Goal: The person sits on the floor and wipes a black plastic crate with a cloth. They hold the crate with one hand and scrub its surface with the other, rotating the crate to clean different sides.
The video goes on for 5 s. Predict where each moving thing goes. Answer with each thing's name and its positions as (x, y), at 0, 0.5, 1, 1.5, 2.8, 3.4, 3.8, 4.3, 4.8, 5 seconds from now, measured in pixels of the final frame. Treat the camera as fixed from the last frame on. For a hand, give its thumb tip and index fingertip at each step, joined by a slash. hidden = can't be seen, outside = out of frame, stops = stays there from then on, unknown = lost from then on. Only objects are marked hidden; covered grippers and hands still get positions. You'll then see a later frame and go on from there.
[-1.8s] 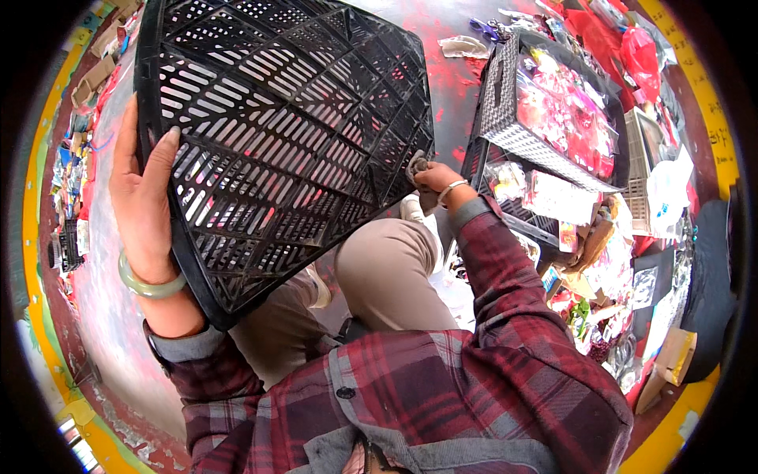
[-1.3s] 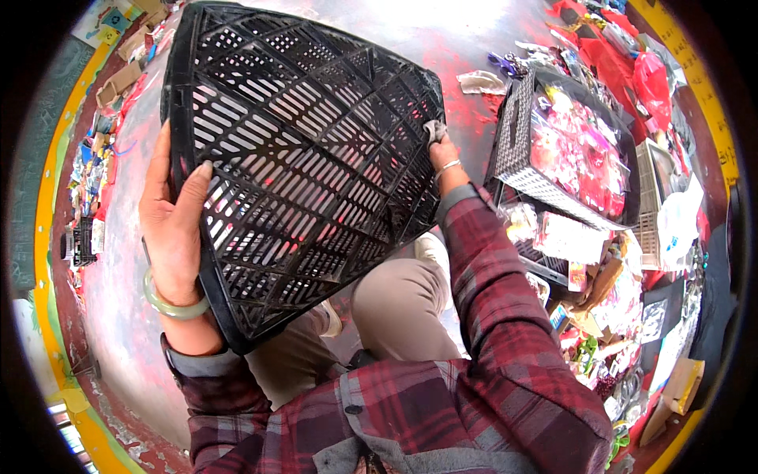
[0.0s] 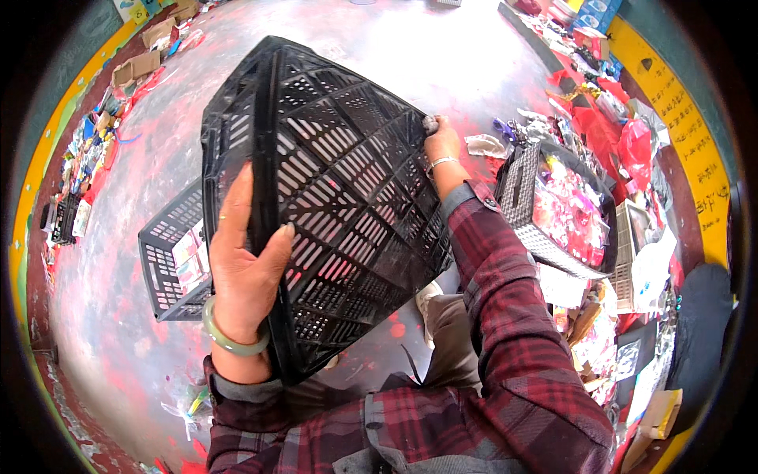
black plastic crate: (317, 199) (310, 214) (341, 215) (388, 213) (349, 198) (348, 187) (332, 201) (344, 201) (337, 201) (316, 203)
grey cleaning cloth: (430, 123) (381, 84) (423, 98) (451, 86) (454, 108) (409, 142) (387, 152) (454, 145) (408, 171) (409, 164)
left hand: (282, 231)/(253, 168) (289, 244)/(261, 177) (325, 257)/(305, 183) (376, 267)/(372, 186) (354, 243)/(342, 160) (368, 251)/(350, 163) (345, 243)/(323, 163) (350, 234)/(332, 153) (331, 206)/(305, 142) (298, 188)/(279, 142)
right hand: (432, 127)/(430, 121) (392, 105)/(391, 82) (431, 98)/(422, 99) (443, 132)/(445, 95) (467, 122)/(467, 90) (392, 154)/(414, 129) (385, 162)/(393, 142) (466, 145)/(467, 135) (413, 182)/(415, 164) (410, 164)/(414, 145)

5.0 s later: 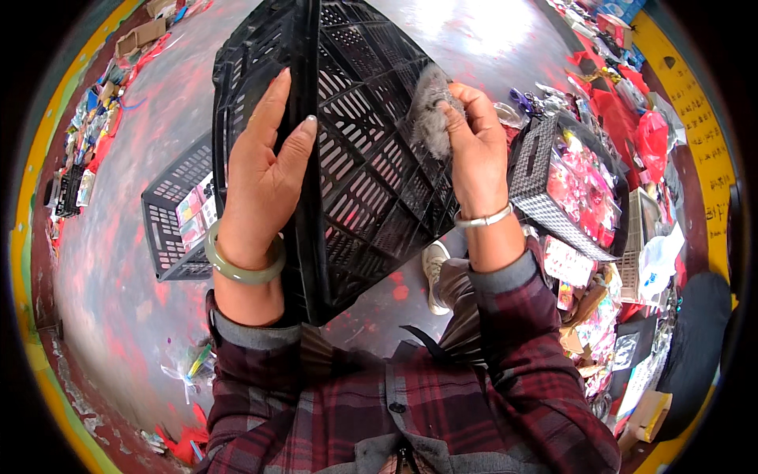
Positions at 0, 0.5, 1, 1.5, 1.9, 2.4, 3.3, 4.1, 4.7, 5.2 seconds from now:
black plastic crate: (332, 142) (333, 143) (349, 144) (382, 156) (393, 154) (396, 146) (392, 149) (387, 170) (380, 171) (377, 170)
grey cleaning cloth: (432, 111) (370, 150) (395, 154) (397, 190) (412, 198) (444, 142) (449, 158) (428, 194) (451, 179) (471, 180)
left hand: (313, 124)/(295, 78) (300, 132)/(303, 80) (327, 134)/(323, 78) (339, 134)/(342, 77) (342, 130)/(342, 72) (353, 135)/(355, 75) (345, 127)/(344, 69) (342, 127)/(340, 74) (330, 118)/(324, 69) (327, 128)/(321, 75)
right hand: (433, 111)/(439, 93) (371, 209)/(347, 184) (379, 214)/(366, 178) (411, 244)/(393, 226) (442, 228)/(423, 212) (451, 147)/(452, 131) (457, 155)/(454, 149) (442, 218)/(437, 219) (442, 200)/(433, 184) (484, 177)/(480, 171)

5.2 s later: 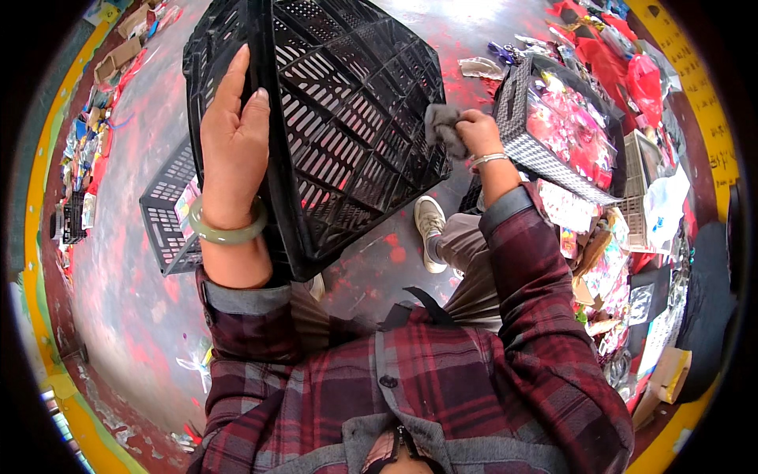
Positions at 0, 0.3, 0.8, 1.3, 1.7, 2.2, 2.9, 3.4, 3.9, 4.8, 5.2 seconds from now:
black plastic crate: (314, 118) (315, 121) (330, 126) (332, 123) (329, 115) (339, 111) (344, 105) (331, 116) (320, 115) (338, 94) (337, 87)
grey cleaning cloth: (444, 128) (418, 112) (425, 146) (442, 131) (451, 132) (441, 94) (449, 119) (472, 147) (444, 125) (456, 106) (451, 96)
left hand: (260, 91)/(249, 50) (264, 88)/(254, 48) (286, 95)/(281, 46) (294, 92)/(293, 42) (271, 97)/(266, 48) (255, 101)/(248, 55) (259, 101)/(253, 53) (227, 107)/(217, 68) (226, 100)/(212, 66) (235, 103)/(213, 66) (240, 95)/(221, 62)
right hand: (456, 123)/(453, 118) (425, 129)/(419, 117) (425, 137)/(423, 129) (445, 117)/(445, 112) (454, 121)/(447, 115) (446, 99)/(441, 89) (446, 112)/(442, 102) (473, 146)/(471, 132) (443, 142)/(438, 134) (459, 103)/(458, 102) (451, 106)/(450, 106)

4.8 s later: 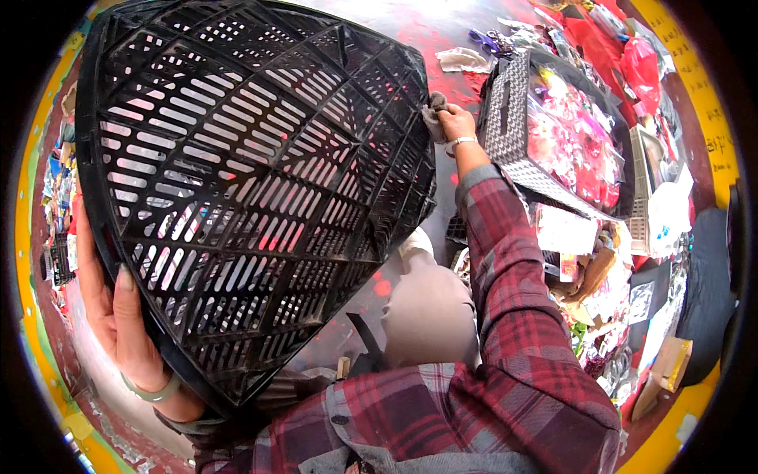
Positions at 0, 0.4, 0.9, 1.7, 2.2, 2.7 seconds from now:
black plastic crate: (255, 184) (247, 179) (255, 194) (246, 190) (243, 236) (235, 223)
grey cleaning cloth: (435, 115) (428, 103) (460, 163) (435, 127) (427, 180) (384, 216)
left hand: (119, 269)/(86, 205) (118, 260)/(91, 196) (122, 268)/(89, 198) (110, 251)/(86, 193) (108, 222)/(93, 166) (125, 191)/(104, 148)
right hand: (439, 112)/(437, 109) (430, 115)/(428, 114) (463, 152)/(460, 152) (423, 132)/(432, 127) (430, 180)/(433, 169) (380, 221)/(375, 209)

